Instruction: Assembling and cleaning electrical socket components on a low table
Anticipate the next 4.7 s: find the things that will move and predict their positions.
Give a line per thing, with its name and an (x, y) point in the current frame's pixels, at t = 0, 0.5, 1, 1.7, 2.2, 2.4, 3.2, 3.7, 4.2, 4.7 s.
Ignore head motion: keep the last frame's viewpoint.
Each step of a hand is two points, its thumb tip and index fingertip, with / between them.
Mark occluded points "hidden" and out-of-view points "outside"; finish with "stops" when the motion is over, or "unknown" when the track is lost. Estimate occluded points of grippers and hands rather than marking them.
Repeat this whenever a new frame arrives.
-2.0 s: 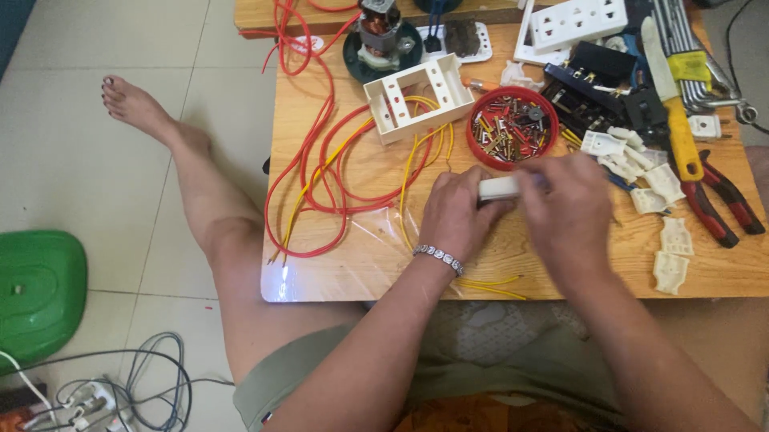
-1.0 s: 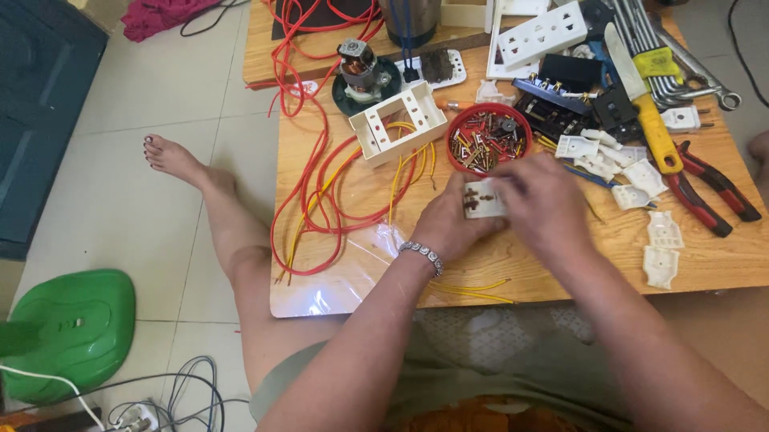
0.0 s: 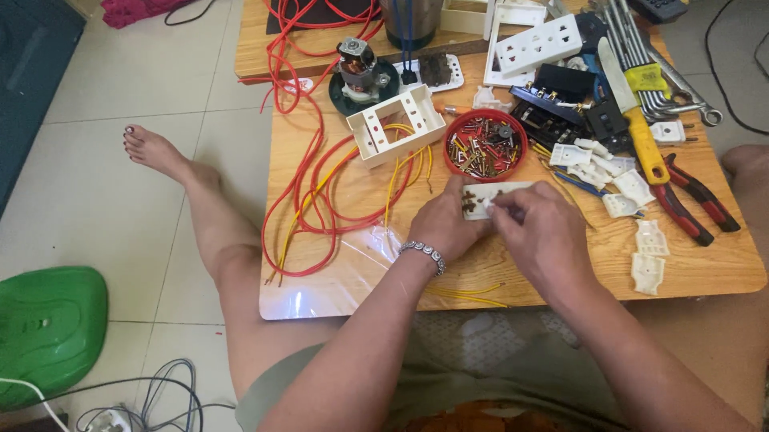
cream stained socket plate: (495, 198) (484, 197) (494, 197) (494, 197) (499, 200) (499, 201) (473, 209) (488, 198) stops
crumpled white tissue: (494, 209) (485, 198) (515, 206) (516, 197) (526, 177) (531, 183) (471, 184) (485, 206) (515, 168) (486, 209)
right hand: (494, 214)/(497, 206) (488, 201)/(490, 193) (516, 209)/(519, 203) (515, 211)/(515, 193) (533, 187)/(529, 172) (535, 204)/(537, 179) (469, 192)/(476, 187) (488, 216)/(493, 209) (520, 178)/(528, 169) (483, 220)/(491, 218)

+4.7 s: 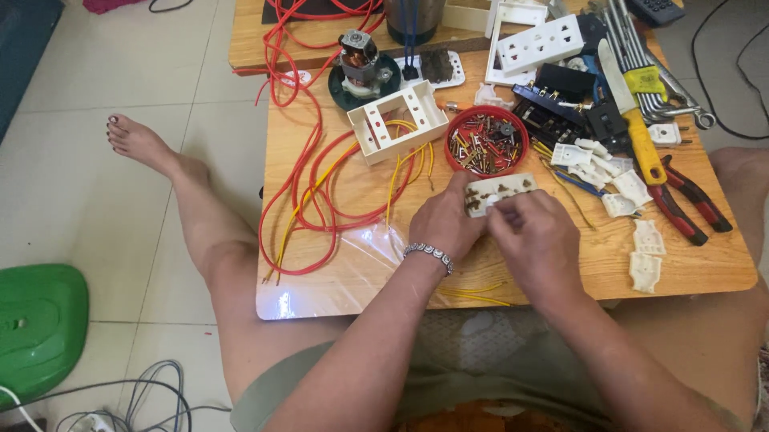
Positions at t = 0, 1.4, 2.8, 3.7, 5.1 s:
crumpled white tissue: (493, 204) (539, 218) (537, 180) (544, 207) (475, 208)
left hand: (492, 217)/(476, 188) (497, 225)/(473, 181) (494, 225)/(473, 181) (498, 221)/(472, 181) (471, 212)/(470, 194)
right hand: (489, 215)/(497, 213) (542, 224)/(551, 226) (540, 180)/(545, 179) (552, 204)/(558, 204) (475, 214)/(471, 203)

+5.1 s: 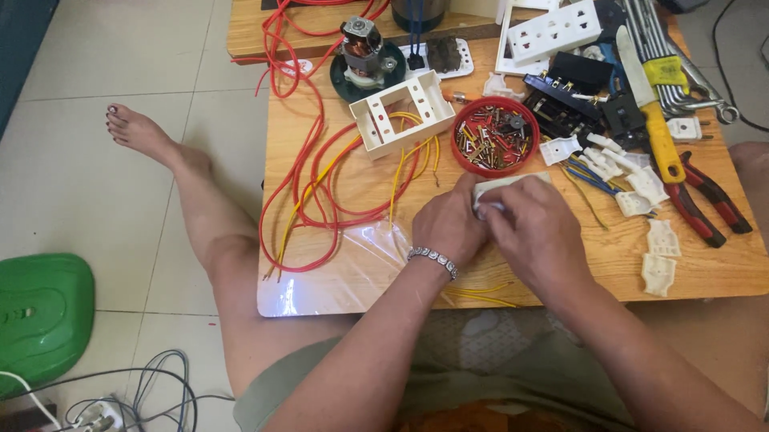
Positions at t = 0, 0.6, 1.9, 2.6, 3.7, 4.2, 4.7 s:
cream stained socket plate: (511, 185) (508, 198) (504, 200) (514, 199) (511, 187) (519, 183) (517, 173)
crumpled white tissue: (487, 208) (529, 182) (525, 183) (552, 171) (516, 198) (566, 159) (535, 164)
left hand: (482, 212)/(482, 192) (504, 223)/(484, 191) (506, 230)/(484, 197) (497, 225)/(490, 179) (498, 217)/(496, 191) (499, 218)/(502, 183) (538, 186)/(527, 164)
right hand: (486, 215)/(482, 203) (527, 185)/(535, 177) (519, 186)/(522, 182) (553, 168)/(556, 169) (513, 201)/(515, 187) (570, 159)/(575, 157) (535, 164)/(536, 151)

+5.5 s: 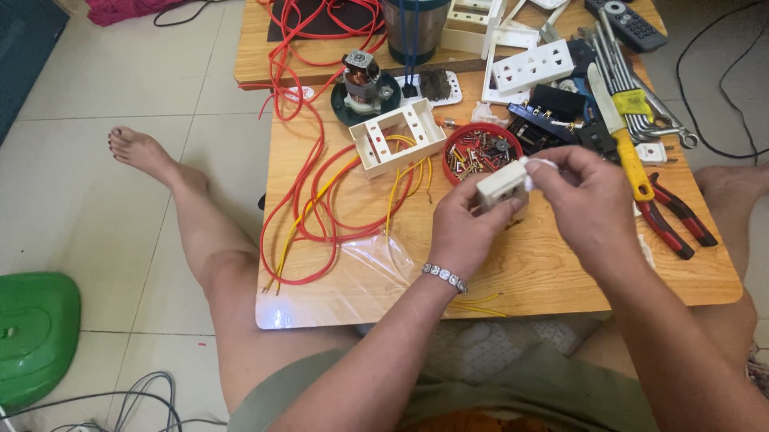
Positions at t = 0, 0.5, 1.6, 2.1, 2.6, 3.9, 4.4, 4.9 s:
cream stained socket plate: (505, 190) (481, 206) (487, 222) (484, 217) (492, 214) (497, 169) (430, 104) (406, 98)
crumpled white tissue: (535, 173) (504, 188) (509, 211) (504, 207) (526, 194) (527, 169) (472, 193) (549, 129)
left hand: (518, 207)/(503, 185) (503, 213)/(480, 180) (490, 240)/(485, 218) (487, 236)/(478, 226) (485, 240)/(478, 225) (474, 193)/(471, 187) (433, 130)/(402, 127) (397, 127)/(378, 98)
right hand: (535, 174)/(534, 162) (508, 187)/(501, 170) (510, 219)/(504, 203) (518, 210)/(508, 201) (527, 199)/(526, 191) (541, 163)/(537, 155) (475, 181)/(479, 171) (561, 111)/(555, 112)

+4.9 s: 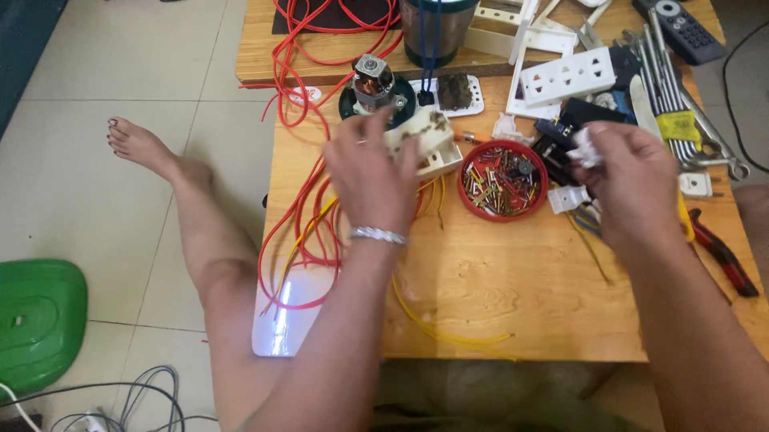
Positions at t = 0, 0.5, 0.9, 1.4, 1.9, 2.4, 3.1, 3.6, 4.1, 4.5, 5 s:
cream stained socket plate: (423, 132) (404, 175) stops
crumpled white tissue: (584, 149) (582, 115) (595, 125) (581, 290) (553, 257) (532, 262) (508, 300) (519, 301) (539, 257) (555, 278) (561, 257)
white triple socket plate: (567, 77) (549, 82) (563, 70) (521, 244) (529, 272) (523, 273) (532, 266) (532, 268) stops
left hand: (411, 141)/(391, 109) (500, 117)/(490, 114) (515, 121)/(495, 98) (492, 299)/(469, 240) (503, 315)/(480, 265) (505, 310)/(481, 262) (495, 306)/(480, 265) (498, 311)/(483, 266) (508, 314)/(487, 269) stops
right hand: (600, 130)/(593, 129) (591, 95)/(579, 86) (605, 102)/(590, 77) (577, 280)/(582, 244) (564, 264)/(557, 254) (536, 268)/(535, 239) (497, 311)/(498, 284) (503, 311)/(503, 283) (545, 264)/(548, 243) (556, 294)/(558, 276) (573, 258)/(563, 246)

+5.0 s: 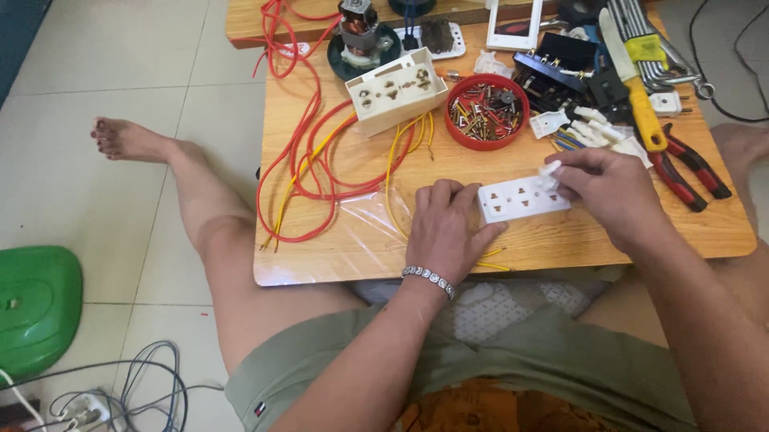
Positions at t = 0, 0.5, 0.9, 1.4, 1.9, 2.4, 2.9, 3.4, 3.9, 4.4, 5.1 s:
crumpled white tissue: (549, 176) (538, 171) (531, 172) (542, 189) (567, 185) (571, 210) (567, 220) (497, 181) (497, 183) (497, 188) (511, 215)
white triple socket plate: (523, 198) (524, 197) (524, 198) (527, 198) (529, 197) (526, 196) (524, 194) (501, 202) (500, 205) (496, 205) (528, 195)
left hand: (499, 226)/(476, 186) (501, 225)/(477, 185) (507, 230)/(487, 177) (509, 224)/(494, 182) (505, 222)/(489, 179) (505, 221)/(487, 179) (505, 222)/(486, 180) (503, 227)/(489, 183) (503, 228)/(488, 185) (502, 229)/(479, 167) (497, 228)/(485, 174)
right hand: (560, 174)/(551, 166) (547, 182)/(548, 166) (541, 180)/(549, 175) (543, 194)/(552, 193) (577, 193)/(583, 191) (576, 204)/(579, 197) (574, 213)/(577, 204) (501, 184)/(505, 177) (502, 187)/(506, 182) (496, 184)/(500, 182) (500, 217)/(502, 211)

